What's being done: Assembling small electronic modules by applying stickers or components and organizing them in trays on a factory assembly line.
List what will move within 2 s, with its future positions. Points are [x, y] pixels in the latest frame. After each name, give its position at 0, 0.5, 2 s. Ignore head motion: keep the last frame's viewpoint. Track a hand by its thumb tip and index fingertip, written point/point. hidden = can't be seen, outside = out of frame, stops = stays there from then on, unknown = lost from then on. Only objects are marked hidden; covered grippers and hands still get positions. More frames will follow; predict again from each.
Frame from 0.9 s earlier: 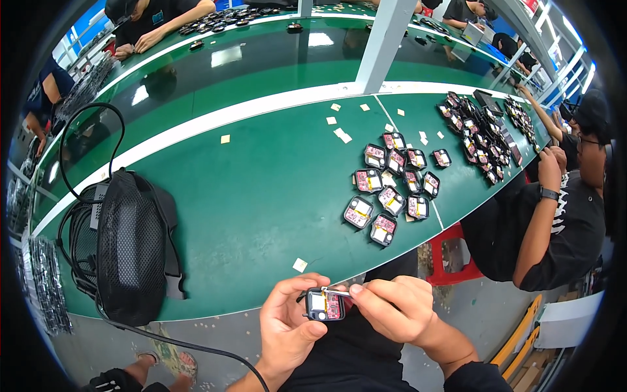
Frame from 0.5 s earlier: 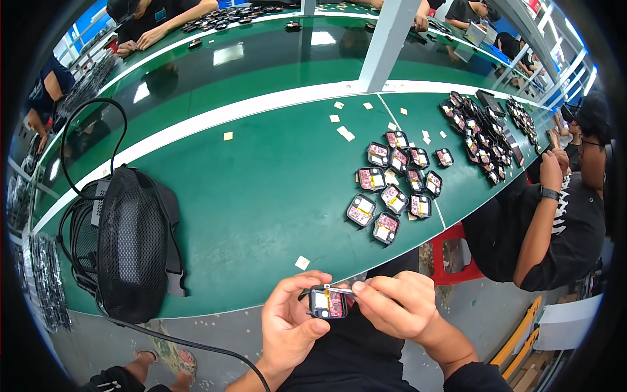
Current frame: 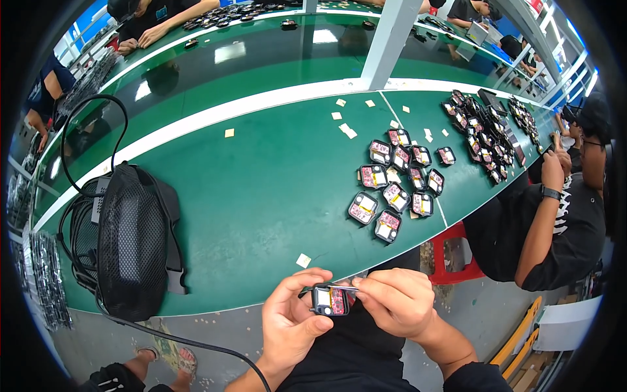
black electronic module with pink circuit board: [330, 300] [333, 299] [392, 186]
metal tweezers: [345, 288] [347, 288] [391, 192]
left hand: [328, 324]/[317, 277] [336, 324]/[320, 277] [359, 310]/[338, 278]
right hand: [360, 293]/[359, 281] [359, 291]/[359, 281] [384, 189]/[394, 169]

